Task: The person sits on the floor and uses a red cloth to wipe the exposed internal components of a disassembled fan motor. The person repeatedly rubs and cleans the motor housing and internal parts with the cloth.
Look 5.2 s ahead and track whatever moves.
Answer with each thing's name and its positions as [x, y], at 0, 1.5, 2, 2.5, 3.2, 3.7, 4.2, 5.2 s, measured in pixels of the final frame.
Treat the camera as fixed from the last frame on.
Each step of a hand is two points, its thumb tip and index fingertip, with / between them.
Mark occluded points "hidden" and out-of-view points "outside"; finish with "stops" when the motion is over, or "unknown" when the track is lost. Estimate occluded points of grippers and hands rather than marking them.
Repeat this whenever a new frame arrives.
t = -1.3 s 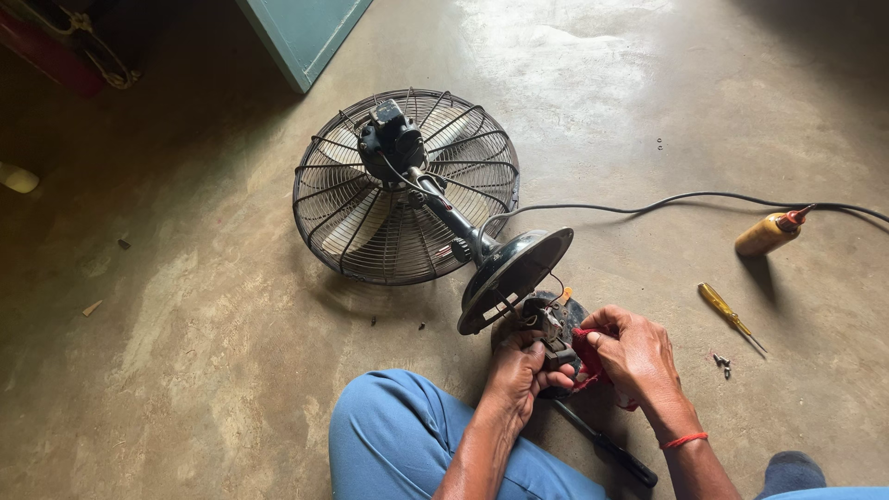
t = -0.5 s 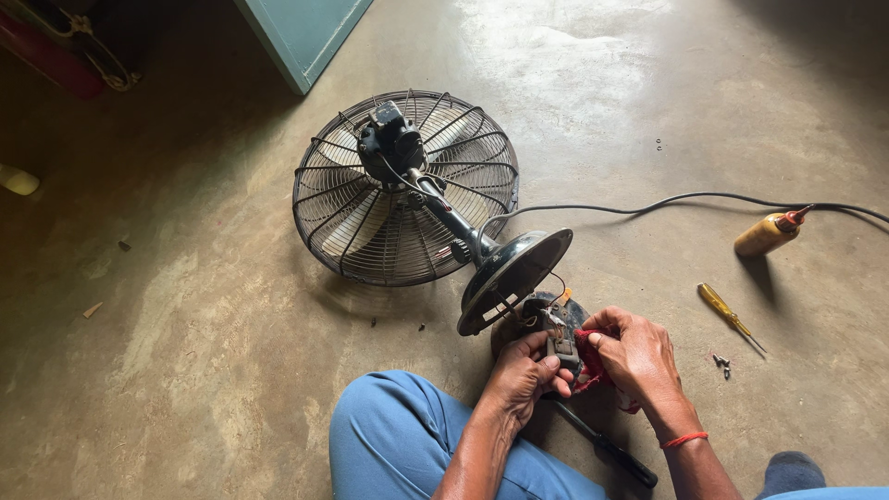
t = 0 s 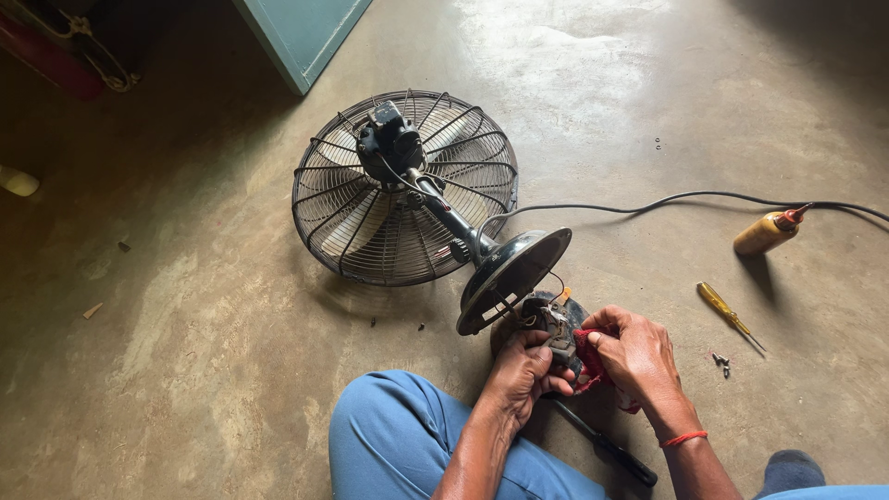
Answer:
red patterned cloth: [589, 358] [601, 396] [597, 390] [595, 391] [598, 389] [592, 382] [595, 391] [583, 389]
left hand: [549, 344]/[549, 336] [518, 332]/[547, 336] [523, 334]/[545, 334] [527, 332]/[549, 335] [545, 335]/[553, 337] stops
right hand: [592, 335]/[588, 328] [577, 334]/[569, 342] [582, 328]/[563, 328] [575, 328]/[553, 324] [580, 330]/[569, 332] [576, 335]/[573, 329] [575, 342]/[576, 341] [562, 339]/[566, 348]

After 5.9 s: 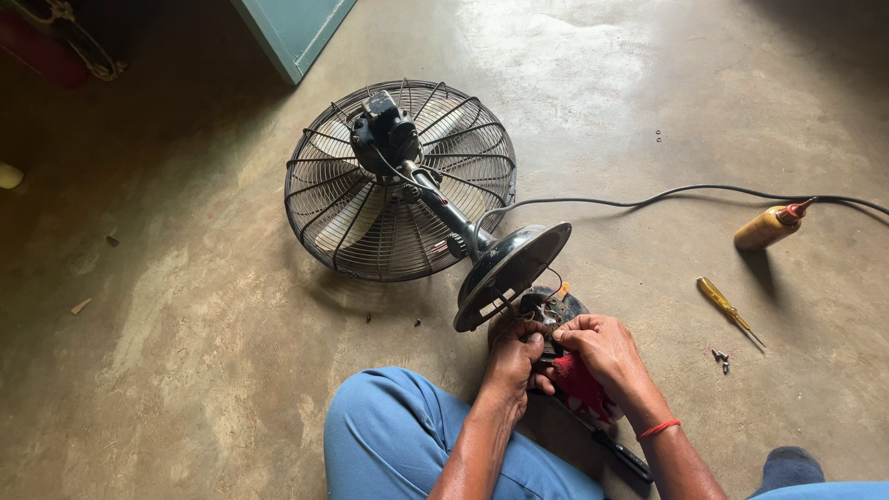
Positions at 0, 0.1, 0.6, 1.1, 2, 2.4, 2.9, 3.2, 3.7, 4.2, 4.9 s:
right hand: [561, 335]/[565, 345] [560, 335]/[564, 344] [559, 334]/[561, 339] [560, 335]/[560, 341] [560, 334]/[561, 341] [562, 337]/[565, 345] [564, 332]/[561, 334] [565, 331]/[558, 329] [568, 331]/[560, 327] [563, 337]/[551, 332] [568, 332]/[560, 331]

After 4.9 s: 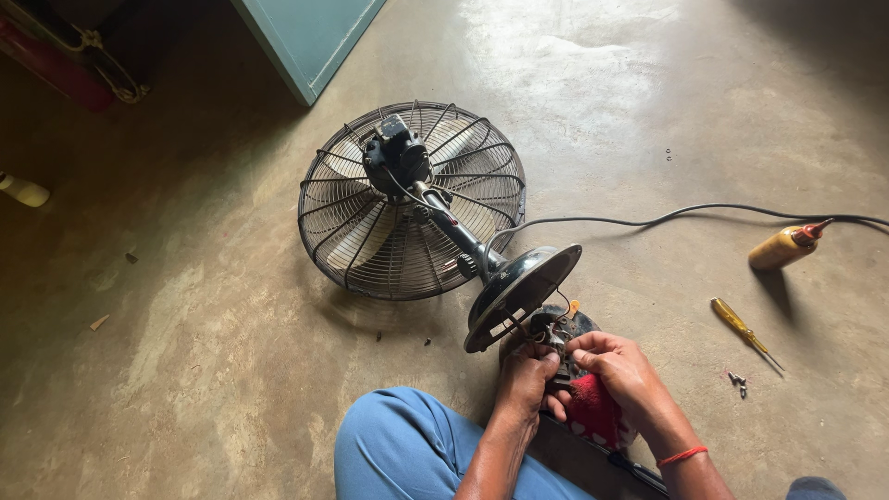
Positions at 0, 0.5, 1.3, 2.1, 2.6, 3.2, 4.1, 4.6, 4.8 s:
red patterned cloth: [593, 408] [584, 385] [586, 369] [584, 376] [590, 362] [600, 378] [594, 377] [592, 365] [594, 363]
right hand: [578, 352]/[569, 350] [568, 370]/[569, 348] [600, 368]/[587, 343] [600, 363]/[577, 347] [592, 363]/[583, 340] [615, 351]/[605, 334] [599, 384]/[578, 377] [586, 358]/[582, 348] [600, 354]/[589, 349]

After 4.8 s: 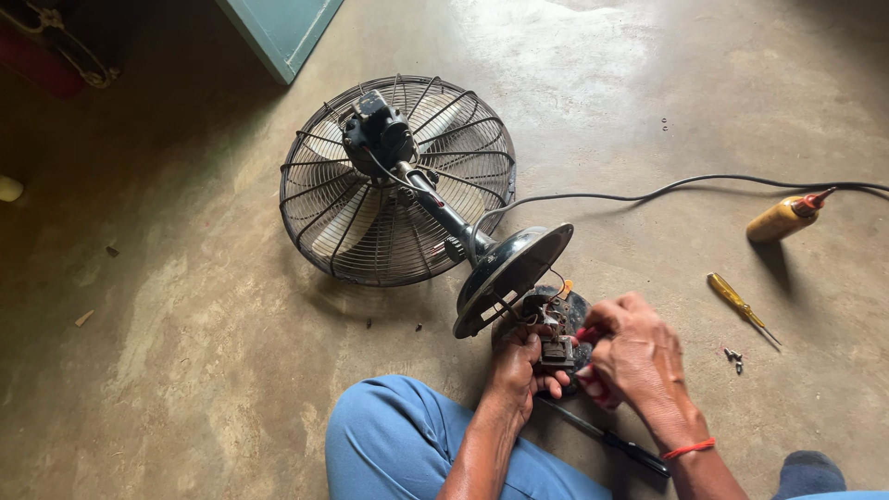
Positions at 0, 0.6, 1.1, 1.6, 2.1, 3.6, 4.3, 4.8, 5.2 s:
red patterned cloth: [589, 347] [564, 349] [585, 360] [575, 344] [563, 358] [584, 369] [625, 362] [607, 365] [615, 384]
right hand: [595, 339]/[584, 334] [582, 347]/[560, 341] [600, 338]/[586, 339] [602, 343]/[579, 341] [587, 355]/[557, 356] [595, 347]/[582, 337] [551, 364]/[536, 350] [623, 340]/[617, 329] [609, 360]/[604, 327]

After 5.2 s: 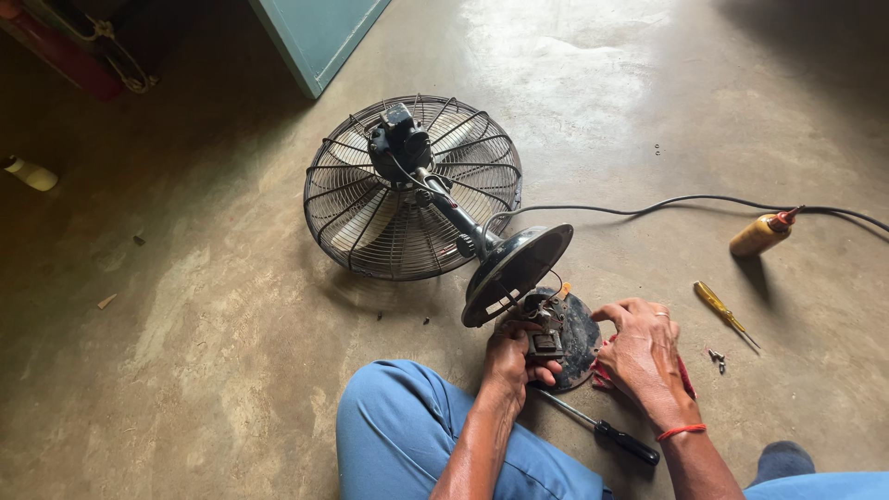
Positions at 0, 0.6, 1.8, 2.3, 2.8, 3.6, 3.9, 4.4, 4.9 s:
red patterned cloth: [606, 372] [675, 380] [550, 353] [558, 329] [562, 335] [560, 335] [548, 342] [567, 323] [549, 341]
black wired fan switch assembly: [545, 337] [533, 330] [524, 330] stops
left hand: [519, 325]/[538, 326] [503, 329]/[524, 320] [490, 321]/[515, 319] stops
right hand: [600, 350]/[596, 320] [593, 350]/[575, 326] [572, 361]/[551, 343] [562, 349]/[553, 334] [559, 375]/[553, 345] [558, 371]/[551, 354] [552, 385]/[534, 360] [554, 345]/[559, 333] [554, 383]/[538, 359]

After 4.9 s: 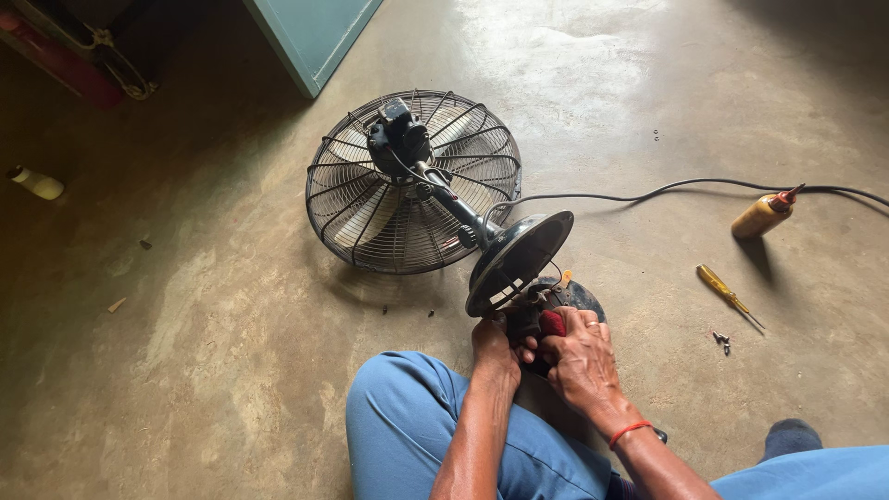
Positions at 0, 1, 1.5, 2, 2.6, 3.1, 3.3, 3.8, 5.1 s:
red patterned cloth: [553, 326] [572, 305] [579, 307] [572, 318] [621, 313] [640, 331] stops
black wired fan switch assembly: [525, 319] [529, 320] [530, 319] [528, 320] [537, 317] [536, 325] [537, 325] [539, 328] [541, 331]
left hand: [494, 310]/[520, 307] [497, 312]/[522, 308] [496, 313]/[522, 308] [496, 311]/[522, 308] [497, 311]/[523, 306] [505, 318]/[526, 309] [505, 319]/[526, 310] [510, 312]/[529, 311] [511, 313]/[528, 313]
right hand: [559, 368]/[542, 345] [578, 336]/[558, 328] [577, 341]/[563, 321] [574, 353]/[562, 342] [605, 353]/[605, 313] [572, 359]/[554, 331] [570, 356]/[554, 329] [573, 348]/[557, 324] [561, 345]/[557, 325]

